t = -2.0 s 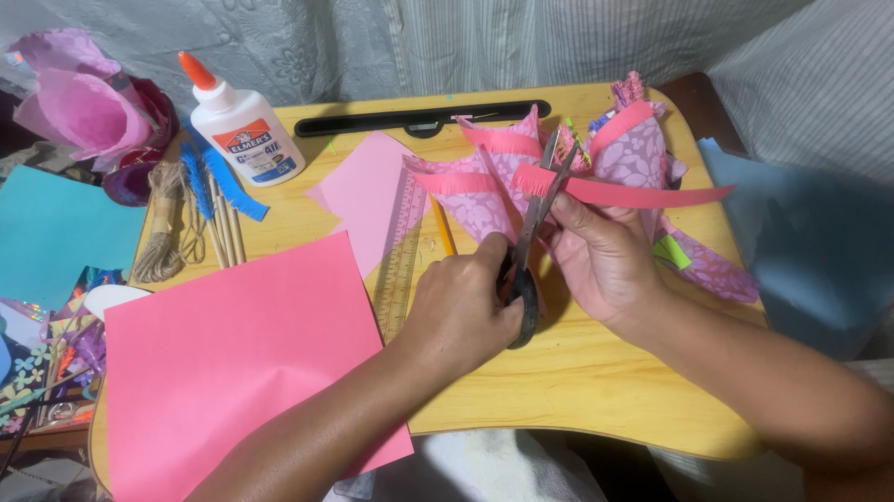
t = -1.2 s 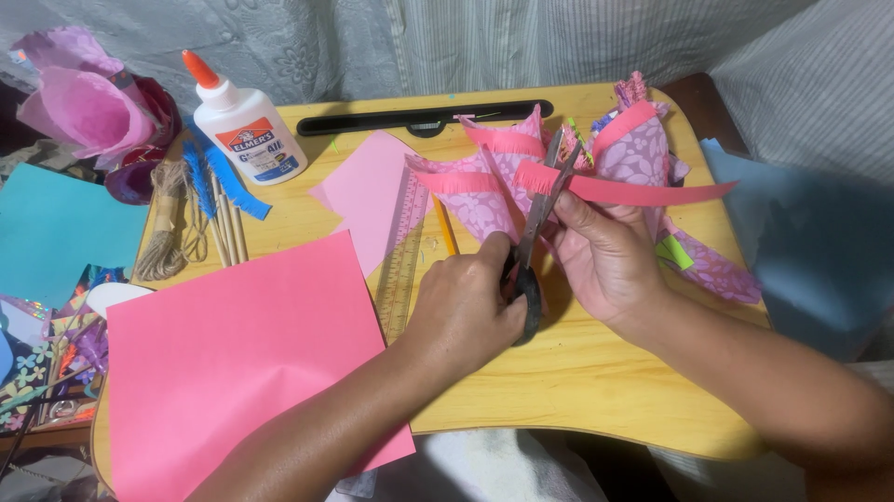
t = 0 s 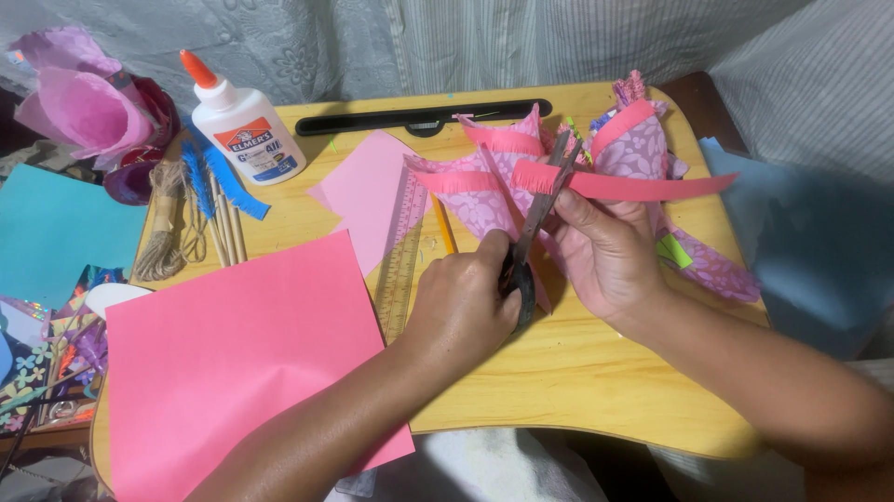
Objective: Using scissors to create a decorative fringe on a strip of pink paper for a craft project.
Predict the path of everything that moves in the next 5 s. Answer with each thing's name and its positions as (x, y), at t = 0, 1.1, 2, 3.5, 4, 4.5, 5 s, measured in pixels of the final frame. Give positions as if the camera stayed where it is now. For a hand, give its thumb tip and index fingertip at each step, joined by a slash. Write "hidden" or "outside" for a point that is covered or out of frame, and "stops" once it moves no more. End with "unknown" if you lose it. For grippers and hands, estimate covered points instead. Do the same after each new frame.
pink fringed paper strip: (623, 188) (661, 206) (649, 198) (639, 197) stops
right hand: (554, 191)/(566, 158) (590, 172)/(580, 168) (562, 192)/(579, 185) stops

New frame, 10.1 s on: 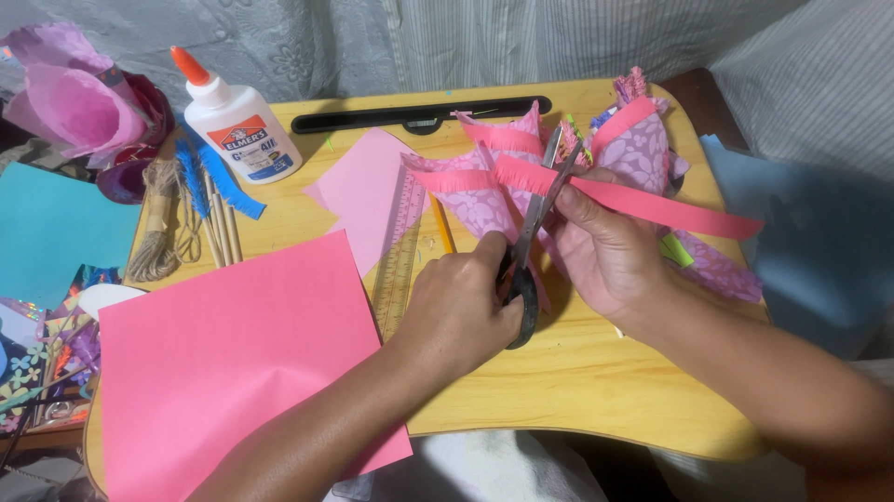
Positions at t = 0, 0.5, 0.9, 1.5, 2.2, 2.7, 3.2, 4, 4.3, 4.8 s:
pink fringed paper strip: (629, 199) (628, 198) (628, 199) (624, 196) (614, 195) (616, 195) (617, 194) (613, 192) stops

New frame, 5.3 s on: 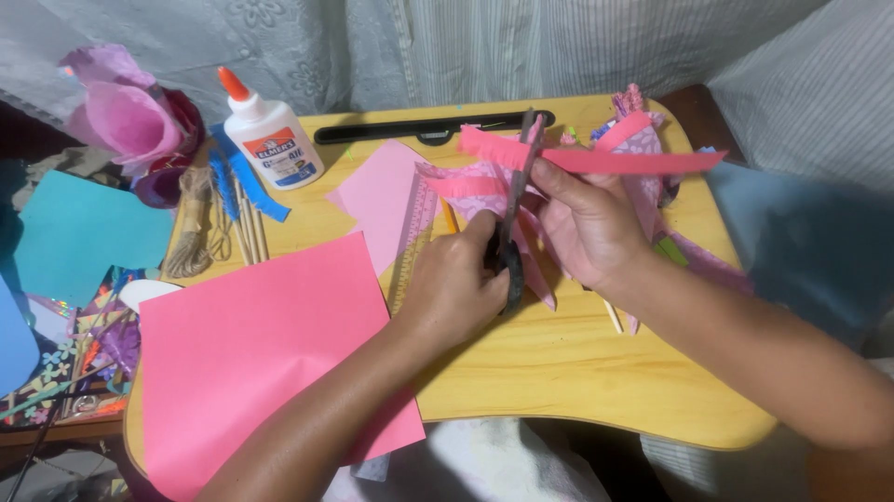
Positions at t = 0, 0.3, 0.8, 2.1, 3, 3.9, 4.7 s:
black-handled scissors: (508, 218) (488, 203) (496, 210) (519, 230) stops
pink fringed paper strip: (590, 162) (553, 149) (552, 157) (577, 187) stops
left hand: (510, 271)/(494, 254) (493, 254)/(479, 240) (496, 267)/(484, 247) (516, 282)/(505, 265) (516, 280)/(501, 256) stops
right hand: (528, 160)/(539, 144) (500, 154)/(514, 149) (504, 161)/(513, 135) (543, 192)/(548, 180) (542, 186)/(545, 161) (542, 189)/(547, 164) (540, 184)/(547, 155)

